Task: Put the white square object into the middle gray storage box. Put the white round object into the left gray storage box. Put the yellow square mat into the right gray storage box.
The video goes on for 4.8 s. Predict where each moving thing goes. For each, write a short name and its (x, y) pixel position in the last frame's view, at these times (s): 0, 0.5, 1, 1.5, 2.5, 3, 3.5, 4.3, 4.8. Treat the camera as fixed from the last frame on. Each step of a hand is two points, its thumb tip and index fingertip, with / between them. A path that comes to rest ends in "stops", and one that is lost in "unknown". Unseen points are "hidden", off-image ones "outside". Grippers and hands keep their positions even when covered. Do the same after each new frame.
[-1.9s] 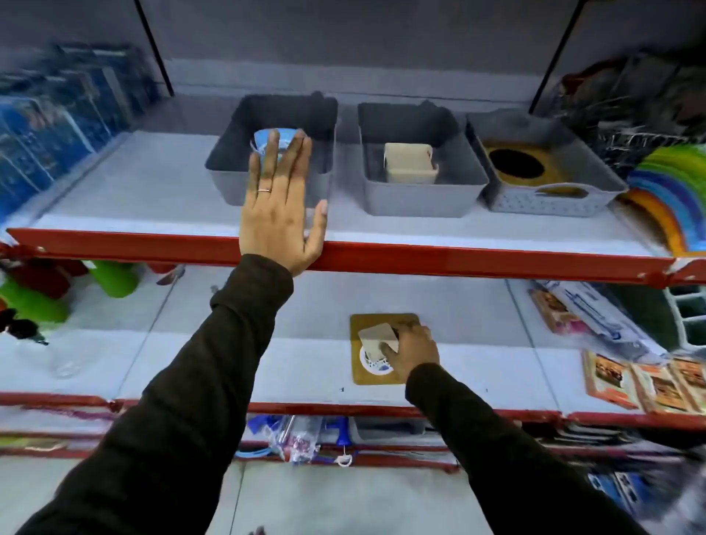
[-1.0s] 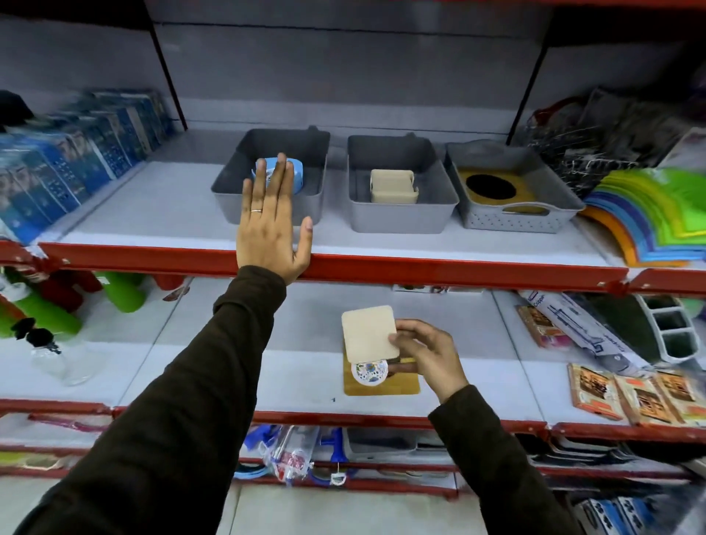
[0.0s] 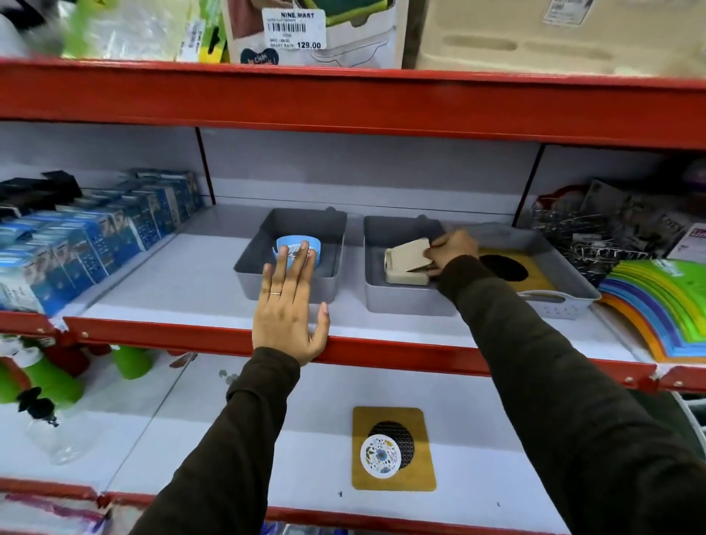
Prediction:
white round patterned coaster: (381, 456) (381, 456) (379, 453) (379, 438) (328, 232) (298, 251) stops
yellow square mat with black mesh circle: (393, 447) (393, 447) (393, 447) (393, 447) (393, 447) (393, 447) (393, 447) (404, 457) (431, 405)
left hand: (320, 303)/(300, 253) (319, 303)/(301, 253) (321, 299)/(304, 251) (321, 302)/(303, 251) (318, 304)/(293, 249) (321, 304)/(297, 252) (362, 428)/(370, 393) (360, 484)/(362, 458) (366, 440)/(359, 404)
right hand: (423, 252)/(430, 250) (419, 280)/(418, 285) (368, 466)/(392, 450) (394, 443)/(399, 435) (342, 238)/(346, 230) (328, 240)/(325, 239) (423, 416)/(416, 408) (447, 493)/(447, 467) (497, 448)/(495, 409)

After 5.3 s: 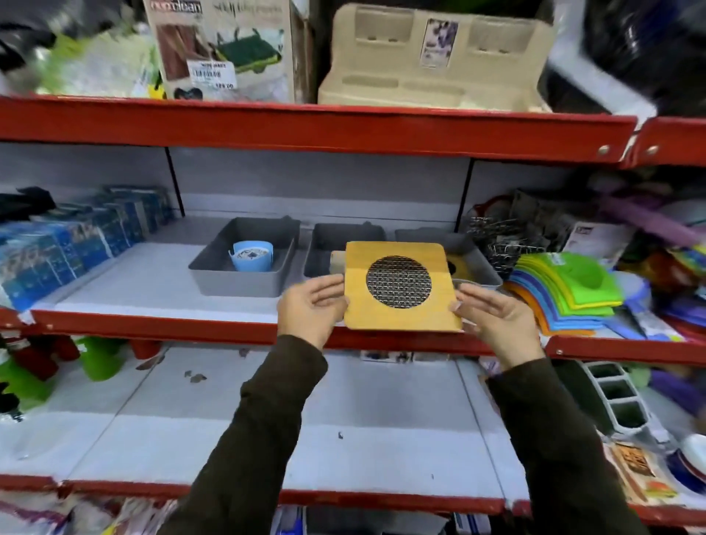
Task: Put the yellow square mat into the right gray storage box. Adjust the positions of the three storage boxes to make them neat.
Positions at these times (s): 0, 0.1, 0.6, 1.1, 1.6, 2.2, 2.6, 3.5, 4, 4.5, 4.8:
yellow square mat with black mesh circle: (398, 283) (425, 259) (443, 259) (429, 263) (429, 263) (429, 263) (429, 263) (429, 263) (429, 263) (441, 266) (443, 263)
left hand: (346, 305)/(342, 283) (373, 276)/(369, 255) (413, 257)/(412, 248) (356, 247)/(356, 228) (239, 256)/(240, 247) (230, 240)/(237, 246) (229, 231)/(242, 245) (344, 253)/(344, 253) (360, 243)/(351, 239) (431, 275)/(422, 273) (439, 280)/(433, 270)
right hand: (452, 310)/(457, 290) (475, 284)/(478, 269) (479, 261)/(474, 264) (414, 244)/(410, 234) (270, 244)/(259, 237) (260, 233)/(250, 239) (256, 232)/(251, 236) (360, 250)/(353, 254) (386, 233)/(378, 223) (450, 294)/(438, 272) (440, 287)/(435, 275)

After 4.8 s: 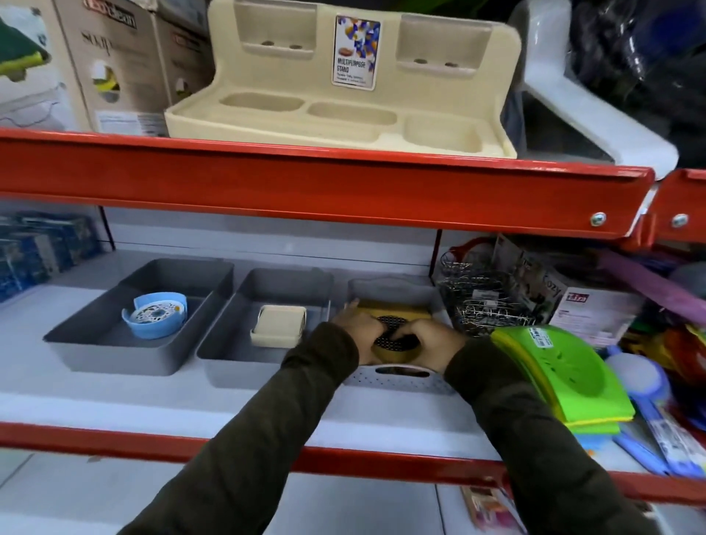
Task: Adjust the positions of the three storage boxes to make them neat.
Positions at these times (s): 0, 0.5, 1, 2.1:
yellow square mat with black mesh circle: (395, 333) (392, 322) (389, 360) (389, 360)
gray storage box: (145, 315) (145, 315) (145, 315) (140, 355)
gray storage box: (270, 327) (270, 327) (264, 352) (238, 382)
gray perforated storage box with handles: (397, 333) (397, 333) (388, 362) (358, 417)
left hand: (389, 356)/(385, 338) (382, 332)/(363, 316) (302, 419)/(307, 404) (100, 462)/(136, 405)
right hand: (389, 367)/(388, 345) (393, 349)/(384, 336) (359, 412)/(347, 397) (230, 462)/(215, 425)

